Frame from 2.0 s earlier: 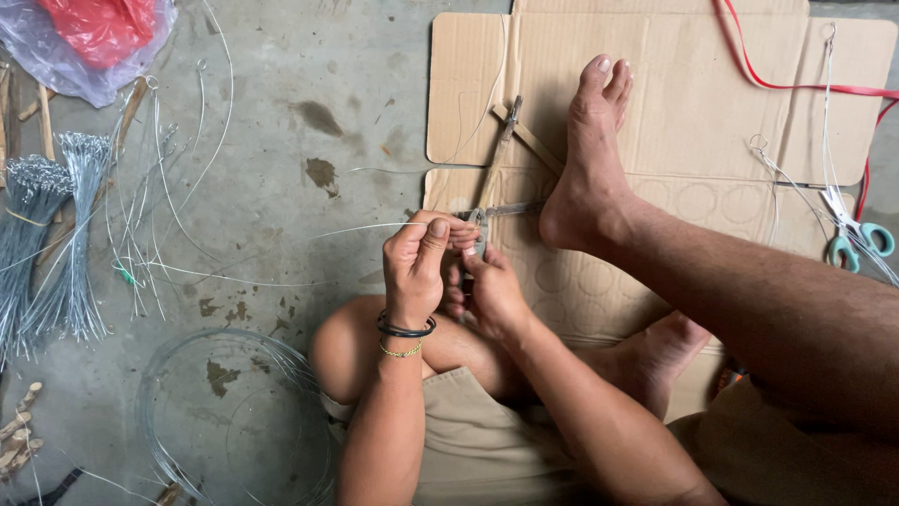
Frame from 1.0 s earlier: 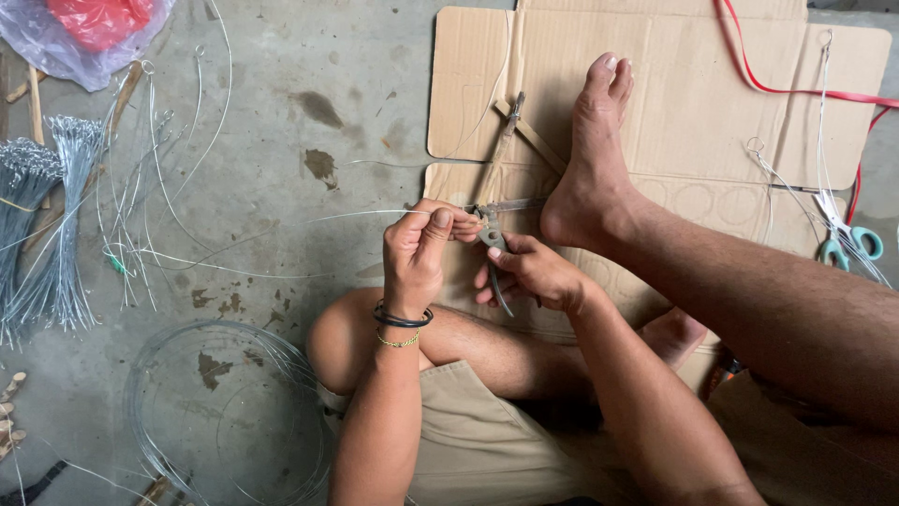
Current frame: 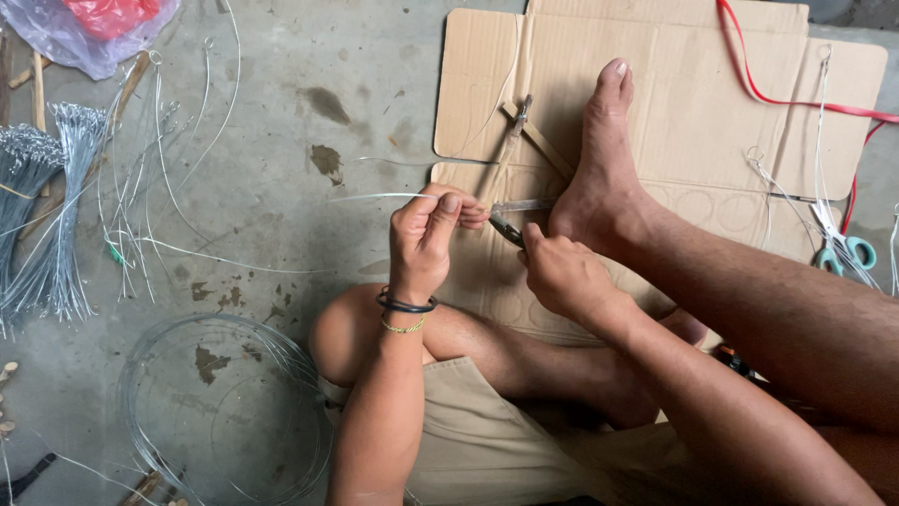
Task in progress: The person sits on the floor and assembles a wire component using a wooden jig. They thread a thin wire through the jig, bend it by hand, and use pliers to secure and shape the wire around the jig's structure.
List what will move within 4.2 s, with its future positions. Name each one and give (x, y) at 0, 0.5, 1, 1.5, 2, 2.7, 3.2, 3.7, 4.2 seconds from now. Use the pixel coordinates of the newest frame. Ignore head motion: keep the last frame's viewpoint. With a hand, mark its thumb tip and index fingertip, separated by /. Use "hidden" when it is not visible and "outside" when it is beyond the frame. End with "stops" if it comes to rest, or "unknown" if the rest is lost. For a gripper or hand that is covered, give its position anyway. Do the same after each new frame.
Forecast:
metal pliers: (517, 239) (476, 265) (458, 227) (463, 224) (468, 222) (520, 252) (529, 231) (529, 217) (526, 211)
long thin silver wire: (281, 214) (272, 260) (260, 212) (265, 204) (266, 205) (236, 246) (201, 227) (203, 224) (203, 219)
left hand: (452, 194)/(472, 205) (482, 194)/(496, 202) (479, 168)/(499, 180) (488, 166)/(508, 179) (485, 168)/(506, 176) (469, 170)/(489, 183) (467, 194)/(475, 218) stops
right hand: (525, 253)/(536, 243) (469, 222)/(453, 223) (544, 81)/(628, 85) (527, 94)/(627, 82) (538, 90)/(632, 78) (516, 250)/(505, 257) (523, 239)/(519, 243) (533, 226)/(540, 237) (527, 225)/(546, 233)

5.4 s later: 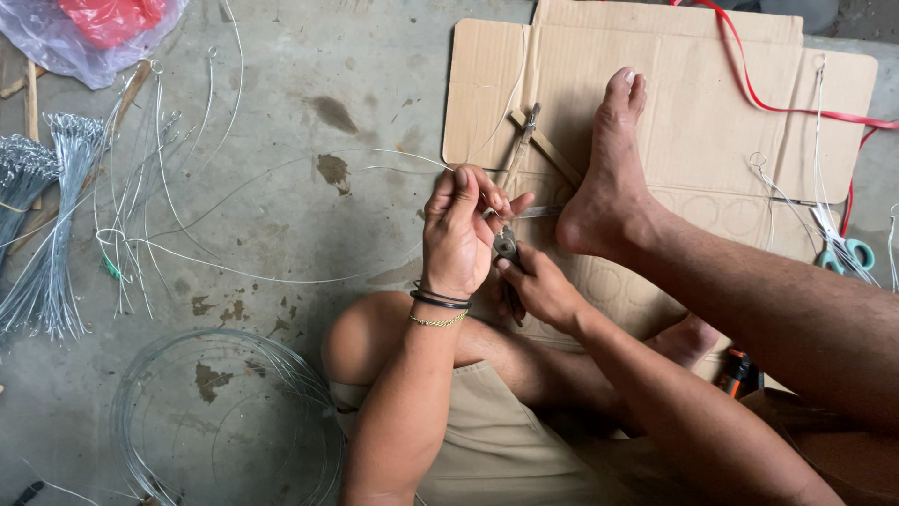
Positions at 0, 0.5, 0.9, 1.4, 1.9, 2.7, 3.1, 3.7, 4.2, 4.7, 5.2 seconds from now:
metal pliers: (508, 267) (517, 261) (512, 260) (518, 258) (530, 223) (550, 242) (500, 276) (495, 252) (503, 256) (522, 211) (572, 205)
long thin silver wire: (211, 264) (212, 267) (213, 265) (215, 265) (217, 269) (201, 274) (219, 263) (227, 258) (230, 263) (220, 267) (218, 268)
left hand: (462, 170)/(483, 193) (459, 171)/(479, 196) (460, 171)/(480, 195) (462, 171)/(482, 196) (446, 173)/(465, 197) (431, 213)/(455, 226) (469, 226)/(486, 247) (460, 233)/(480, 250) (454, 231)/(472, 248) (449, 199)/(472, 213) (430, 194)/(458, 206)
right hand: (500, 261)/(499, 269) (512, 253)/(503, 266) (505, 257)/(502, 271) (505, 252)/(514, 270) (536, 241)/(552, 251) (552, 243)/(542, 262) (502, 269)/(478, 270) (498, 235)/(485, 246) (497, 239)/(492, 254) (546, 227)/(550, 218) (570, 223)/(578, 230)

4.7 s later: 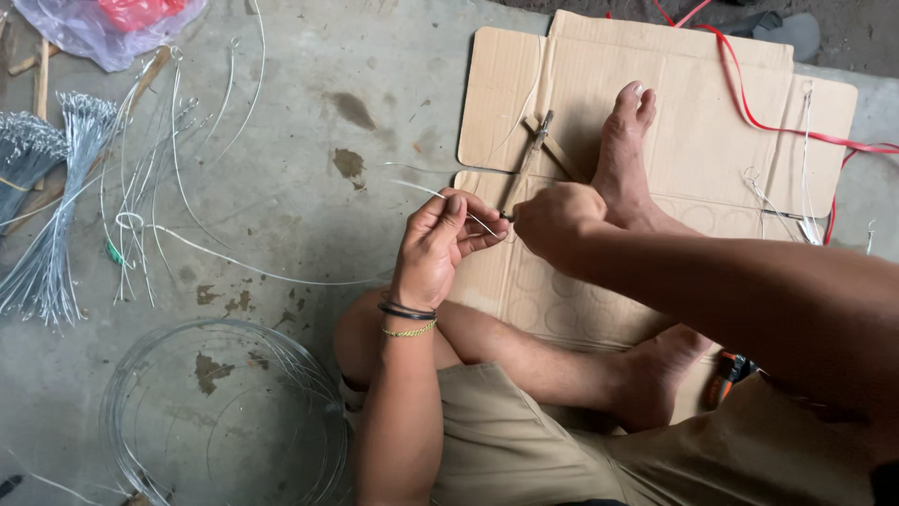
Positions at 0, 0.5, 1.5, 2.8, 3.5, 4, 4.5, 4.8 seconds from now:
metal pliers: (517, 216) (566, 211) (516, 262) (550, 255) (512, 267) (499, 214) (578, 209) (580, 278)
long thin silver wire: (225, 259) (222, 260) (230, 252) (223, 267) (225, 258) (222, 257) (233, 259) (253, 295)
left hand: (457, 197)/(479, 212) (439, 192)/(465, 204) (449, 198)/(477, 211) (430, 183)/(455, 196) (449, 190)/(474, 204) (446, 191)/(468, 204) (493, 236)/(484, 193) (490, 290)/(492, 205)
right hand: (541, 232)/(544, 224) (565, 227)/(572, 235) (515, 239)/(512, 242) (554, 260)/(544, 275) (511, 246)/(500, 258) (541, 236)/(545, 229) (587, 222)/(589, 232) (575, 288)/(572, 295)

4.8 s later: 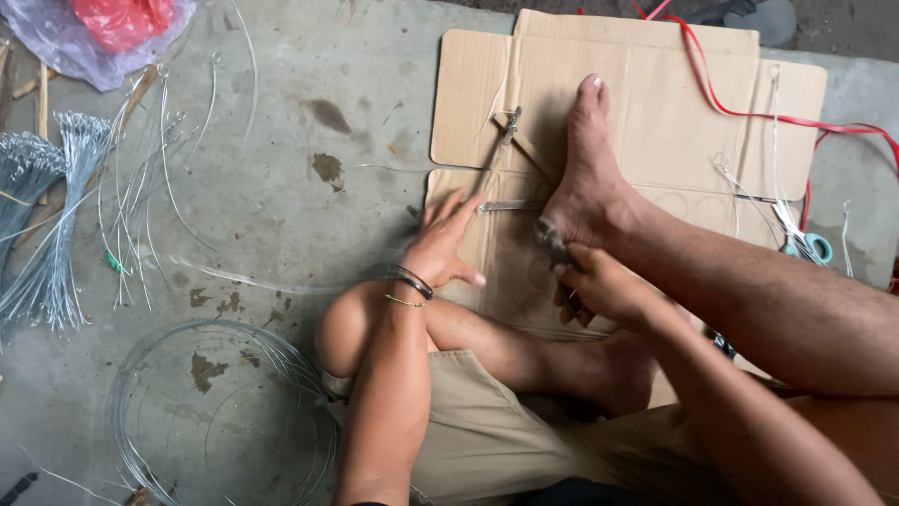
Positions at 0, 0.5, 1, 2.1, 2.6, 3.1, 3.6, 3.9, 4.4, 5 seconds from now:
metal pliers: (559, 259) (550, 277) stops
triangular wooden stick jig: (513, 171) (527, 186) (535, 186) (561, 189) (574, 184) (574, 169) (555, 193) (549, 195) (557, 197) (559, 195)
long thin silver wire: (253, 281) (289, 341) (332, 364) (342, 342) (346, 317) (356, 357) (350, 399) (349, 403) (348, 392) (351, 388)
left hand: (477, 275)/(476, 193) (479, 249)/(474, 206) (506, 253)/(485, 232) (506, 223)/(495, 212) (508, 224)/(499, 211) (480, 231)/(503, 211) (475, 207)/(515, 244) (478, 211)/(512, 244) (500, 215)/(511, 233) (508, 218)/(515, 234)
right hand: (556, 270)/(554, 277) (562, 301)/(562, 283) (560, 242)/(560, 204) (529, 234)/(531, 212) (535, 233)/(536, 210) (537, 238)/(533, 214) (538, 260)/(539, 236) (537, 263)/(535, 238) (537, 260)/(537, 242) (540, 248)/(537, 237)

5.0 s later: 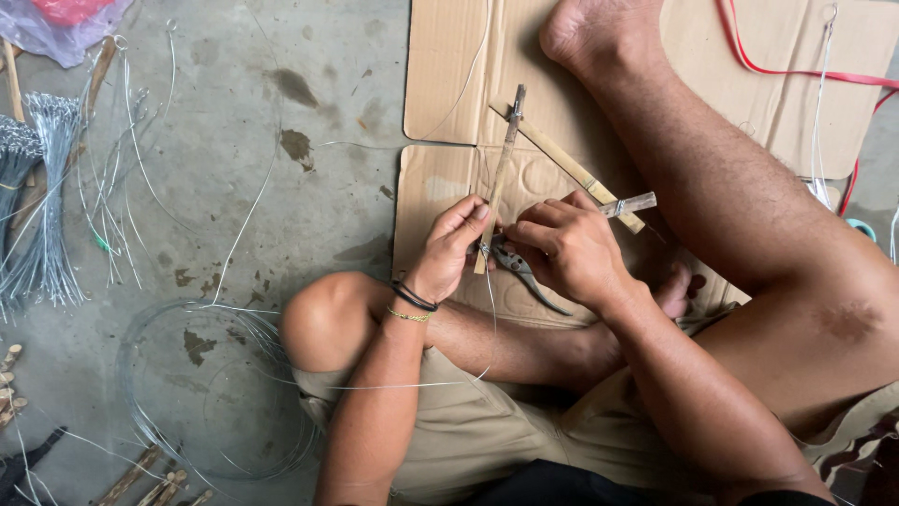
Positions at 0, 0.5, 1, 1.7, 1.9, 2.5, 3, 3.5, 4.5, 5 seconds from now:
metal pliers: (528, 278) (528, 278) (517, 277) (529, 283) (537, 273) (582, 262) (568, 234) (569, 221) (586, 260) (590, 233)
triangular wooden stick jig: (537, 194) (546, 165) (533, 138) (545, 143) (548, 140) (560, 150) (549, 144) (544, 141) (592, 175) (585, 174)
long thin silver wire: (302, 385) (304, 377) (301, 370) (303, 368) (303, 364) (311, 370) (306, 374) (304, 375) (312, 373) (318, 362)
left hand: (486, 206)/(494, 223) (482, 241)/(487, 213) (485, 223)/(483, 201) (481, 222)/(484, 198) (483, 222)/(483, 196) (493, 223)/(493, 207) (494, 228)/(486, 203) (501, 228)/(489, 199) (511, 239)/(513, 215) (503, 231)/(508, 210)
right hand: (515, 248)/(511, 236) (520, 229)/(524, 212) (516, 272)/(502, 271) (519, 292)/(525, 282) (540, 313)/(556, 269) (580, 283)/(589, 269) (605, 255)/(569, 203) (602, 236)/(570, 183) (579, 287)/(581, 299) (641, 261)/(598, 201)

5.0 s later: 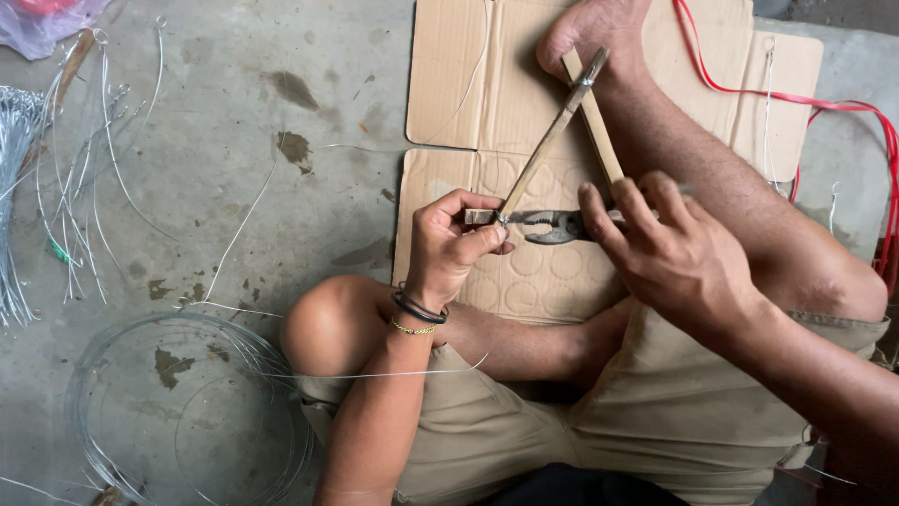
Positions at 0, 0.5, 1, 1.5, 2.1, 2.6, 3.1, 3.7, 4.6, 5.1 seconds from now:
metal pliers: (579, 225) (560, 213) (559, 220) (565, 230) (585, 265) (590, 259) (577, 222) (567, 226) (586, 265) (574, 236)
triangular wooden stick jig: (572, 171) (566, 194) (575, 214) (572, 191) (585, 164) (562, 151) (562, 153) (554, 161) (594, 174) (571, 162)
long thin silver wire: (309, 375) (309, 362) (311, 345) (312, 376) stops
left hand: (498, 227)/(499, 209) (501, 231)/(506, 218) (503, 233)/(508, 225) (513, 240)/(514, 221) (518, 232)/(519, 205) (507, 223)/(504, 201) (515, 229)/(509, 200) (515, 233)/(508, 204) (522, 239)/(525, 210) (513, 232)/(509, 206)
right hand: (628, 246)/(590, 192) (593, 212)/(546, 179) (572, 214)/(550, 174) (602, 221)/(609, 208) (576, 280)/(594, 309) (608, 284)/(596, 266) (609, 238)/(588, 187) (597, 235)/(593, 210) (584, 282)/(585, 301) (610, 253)/(595, 220)

